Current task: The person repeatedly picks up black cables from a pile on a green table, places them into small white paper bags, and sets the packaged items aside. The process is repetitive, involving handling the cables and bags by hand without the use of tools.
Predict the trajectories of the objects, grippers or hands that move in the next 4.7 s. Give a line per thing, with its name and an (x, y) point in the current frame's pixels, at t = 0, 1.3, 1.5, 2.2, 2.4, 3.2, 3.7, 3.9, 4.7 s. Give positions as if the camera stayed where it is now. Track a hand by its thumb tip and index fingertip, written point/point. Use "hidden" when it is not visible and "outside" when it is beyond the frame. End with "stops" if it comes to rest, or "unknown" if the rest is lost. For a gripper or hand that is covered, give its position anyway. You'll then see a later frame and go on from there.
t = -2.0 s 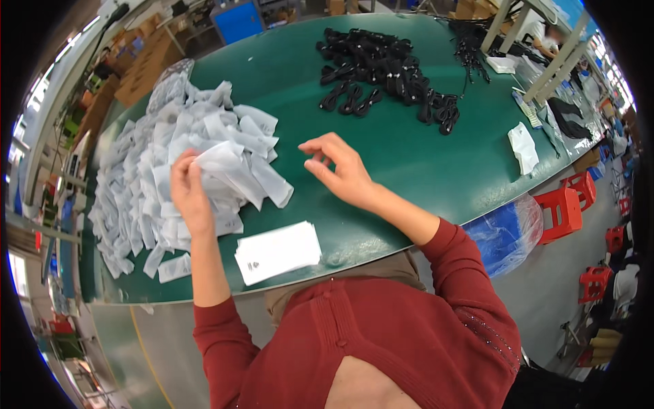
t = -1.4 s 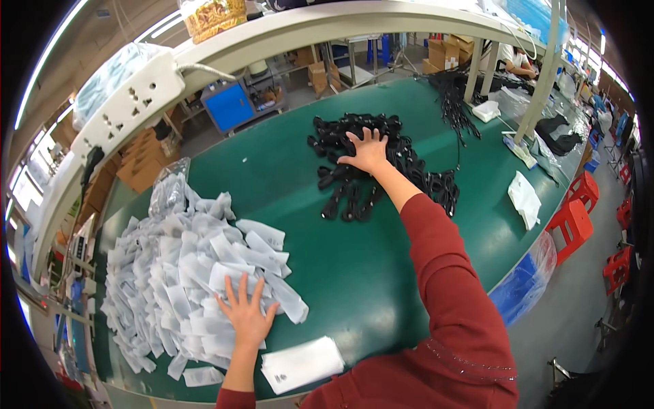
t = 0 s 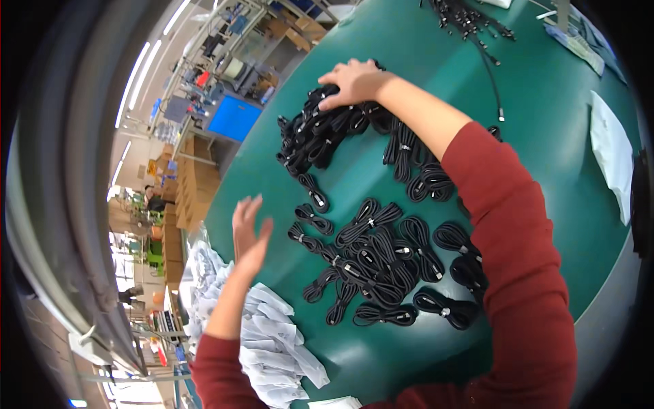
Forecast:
pile of coiled black cables: (378, 204) (413, 237) (410, 233) (382, 280) stops
coiled black cable: hidden hidden hidden (394, 340) (378, 379) (378, 403) outside hidden hidden
left hand: (271, 221)/(258, 198) (321, 227)/(317, 208) (301, 322)/(290, 301) (341, 401)/(327, 397) (361, 400)/(351, 394) (357, 402)/(353, 402) (336, 407)/outside (285, 399)/(288, 391) (366, 392)/(361, 392)
right hand: (322, 111)/(322, 81) (365, 190)/(360, 159) (524, 159)/(544, 146) (406, 354)/(406, 339) (384, 384)/(372, 372) (387, 404)/(367, 399) outside (353, 399)/(335, 397) (399, 344)/(383, 331)

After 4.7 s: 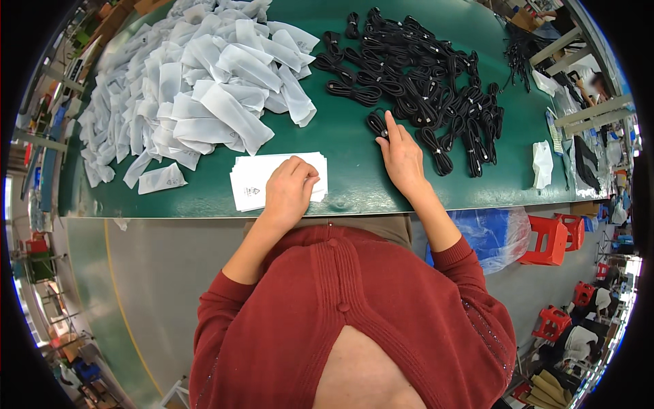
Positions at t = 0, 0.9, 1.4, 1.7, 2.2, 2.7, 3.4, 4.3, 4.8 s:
coiled black cable: (382, 125) (338, 182) (323, 157) hidden hidden hidden hidden hidden hidden
small white bag: (278, 184) (279, 184) (299, 168) (249, 73) (236, 102) stops
coiled black cable: (353, 92) (353, 92) (353, 92) (351, 92) (342, 132) (339, 185) (261, 94) hidden hidden
small white bag: hidden hidden hidden hidden (278, 183) (279, 184) (263, 118) (225, 66) (225, 66)
coiled black cable: hidden hidden hidden hidden (369, 89) (369, 89) (369, 89) (366, 115) (349, 152)
left hand: (314, 178)/(311, 174) (312, 178)/(310, 176) (308, 150)/(306, 150) (214, 65)/(219, 60) (317, 187)/(314, 178) (312, 181)/(310, 179) (237, 98)/(239, 99) (183, 44)/(174, 39) (315, 181)/(311, 176)
right hand: (382, 138)/(389, 111) (346, 187)/(334, 172) (332, 169)/(328, 143) (360, 100)/(364, 82) (358, 145)/(357, 141) (357, 188)/(354, 180) (352, 115)/(362, 91) (369, 126)/(373, 109) (353, 160)/(351, 150)

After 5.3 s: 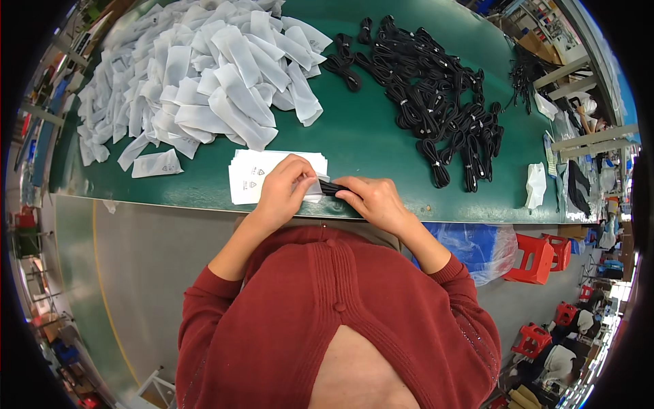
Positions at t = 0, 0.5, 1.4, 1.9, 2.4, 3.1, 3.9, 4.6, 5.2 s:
coiled black cable: (335, 188) (334, 172) hidden hidden hidden hidden hidden hidden hidden
small white bag: (278, 181) (296, 174) (264, 97) stops
coiled black cable: hidden hidden (356, 159) (337, 189) (327, 171) hidden hidden hidden hidden
small white bag: hidden hidden (277, 180) (285, 183) (299, 176) (222, 57) (222, 57) (222, 57) hidden
coiled black cable: hidden hidden (396, 107) (396, 107) (396, 107) (392, 110) (357, 142) (347, 184) (270, 60)
small white bag: hidden hidden hidden hidden hidden hidden (276, 180) (295, 161) (273, 93)
left hand: (312, 180)/(309, 178) (317, 168)/(313, 164) (311, 182)/(307, 177) (314, 185)/(312, 183) (314, 163)/(309, 160) (186, 31)/(184, 29) (312, 174)/(309, 172) (320, 179)/(318, 176) (262, 59)/(273, 57)
right hand: (339, 191)/(340, 181) (341, 179)/(341, 158) (366, 168)/(366, 155) (346, 190)/(347, 176) (339, 179)/(340, 161) (396, 119)/(396, 106) (365, 153)/(365, 140) (347, 174)/(344, 169) (351, 100)/(356, 84)

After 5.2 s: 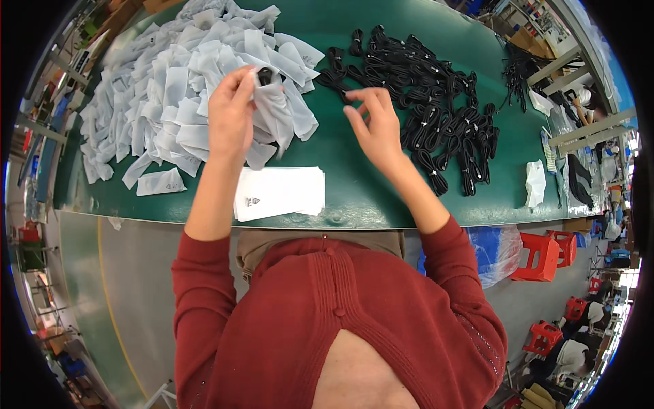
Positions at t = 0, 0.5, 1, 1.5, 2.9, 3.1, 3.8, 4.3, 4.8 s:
small white bag: (271, 110) (267, 85) (257, 69) stops
coiled black cable: (334, 86) (342, 103) (352, 153) (344, 196) (336, 202) (343, 194) hidden hidden hidden
small white bag: hidden hidden (275, 193) (279, 195) (281, 202) (289, 197) (243, 91) (226, 78) (226, 78)
coiled black cable: (335, 60) (335, 60) (335, 60) (335, 60) (335, 60) (335, 60) (335, 60) (349, 98) (345, 175)
left hand: (258, 78)/(268, 76) (241, 48)/(254, 48) (316, 193)/(313, 185) (308, 187)/(305, 186) (306, 199)/(302, 197) (310, 203)/(306, 201) (213, 65)/(221, 58) (317, 199)/(314, 186) (308, 189)/(305, 188)
right hand: (346, 113)/(350, 97) (346, 118)/(356, 108) (358, 167)/(362, 155) (357, 211)/(352, 188) (349, 204)/(333, 196) (345, 195)/(343, 181) (343, 91)/(347, 73) (351, 116)/(357, 99) (367, 178)/(361, 171)

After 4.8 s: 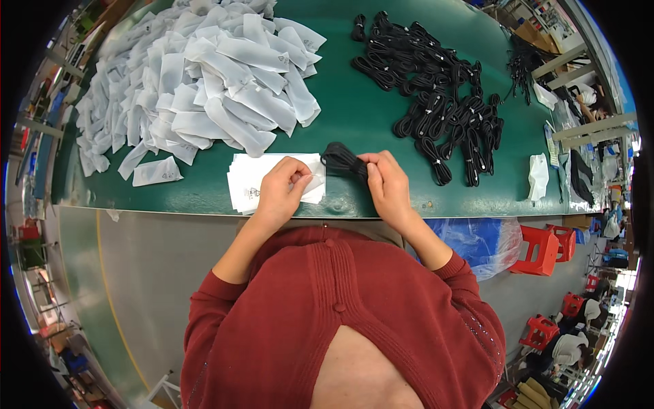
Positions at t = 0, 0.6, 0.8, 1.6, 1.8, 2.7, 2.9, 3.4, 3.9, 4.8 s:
coiled black cable: (346, 163) (347, 193) (345, 198) hidden hidden hidden hidden hidden hidden hidden
small white bag: (276, 184) (286, 189) (288, 187) (291, 150) (250, 110) (201, 103) stops
coiled black cable: (434, 162) (434, 162) (434, 162) (434, 162) (428, 153) (417, 154) (361, 173) (342, 188) (342, 190) hidden
small white bag: hidden hidden hidden hidden hidden (275, 185) (273, 184) (277, 184) (284, 184) (265, 99)
left hand: (307, 177)/(304, 175) (315, 192)/(313, 188) (313, 188)/(311, 186) (268, 112)/(282, 111) (232, 70)/(238, 64) (313, 185)/(310, 181) (310, 182)/(307, 179) (311, 180)/(308, 179) (315, 184)/(312, 181) (223, 72)/(231, 67)
right hand: (369, 165)/(363, 159) (353, 173)/(346, 183) (348, 182)/(343, 184) (337, 171)/(339, 145) (412, 148)/(423, 137) (417, 165)/(423, 150) (368, 181)/(369, 165) (353, 195)/(341, 180) (344, 190)/(341, 181) (407, 133)/(417, 117)

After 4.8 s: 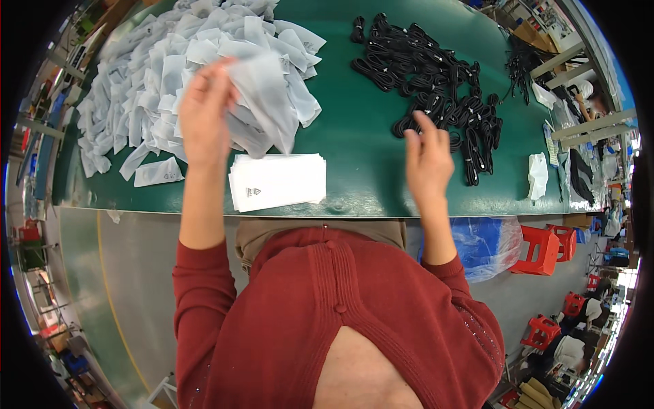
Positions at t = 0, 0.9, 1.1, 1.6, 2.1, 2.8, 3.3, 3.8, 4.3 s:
coiled black cable: (446, 142) (343, 178) (338, 188) (340, 186) (342, 161) hidden hidden hidden hidden
small white bag: hidden (277, 186) (277, 186) (286, 183) (308, 164) (223, 123) stops
coiled black cable: hidden (407, 119) (407, 119) (407, 119) (407, 119) (372, 152) (339, 188) (333, 184) (375, 164)
small white bag: hidden hidden hidden hidden hidden (276, 185) (278, 187) (286, 179) (290, 178)
left hand: (224, 73)/(232, 68) (308, 180)/(305, 178) (309, 179)/(306, 178) (316, 187)/(313, 185) (323, 150)/(320, 150) (315, 187)/(315, 180) (306, 179)/(303, 177) (305, 172)/(302, 170) (301, 173)/(299, 171)
right hand: (406, 133)/(415, 117) (356, 194)/(354, 174) (355, 198)/(346, 183) (338, 184)/(333, 178) (338, 168)/(350, 143) (371, 167)/(378, 138) (357, 199)/(343, 181) (345, 192)/(344, 182) (371, 161)/(381, 145)

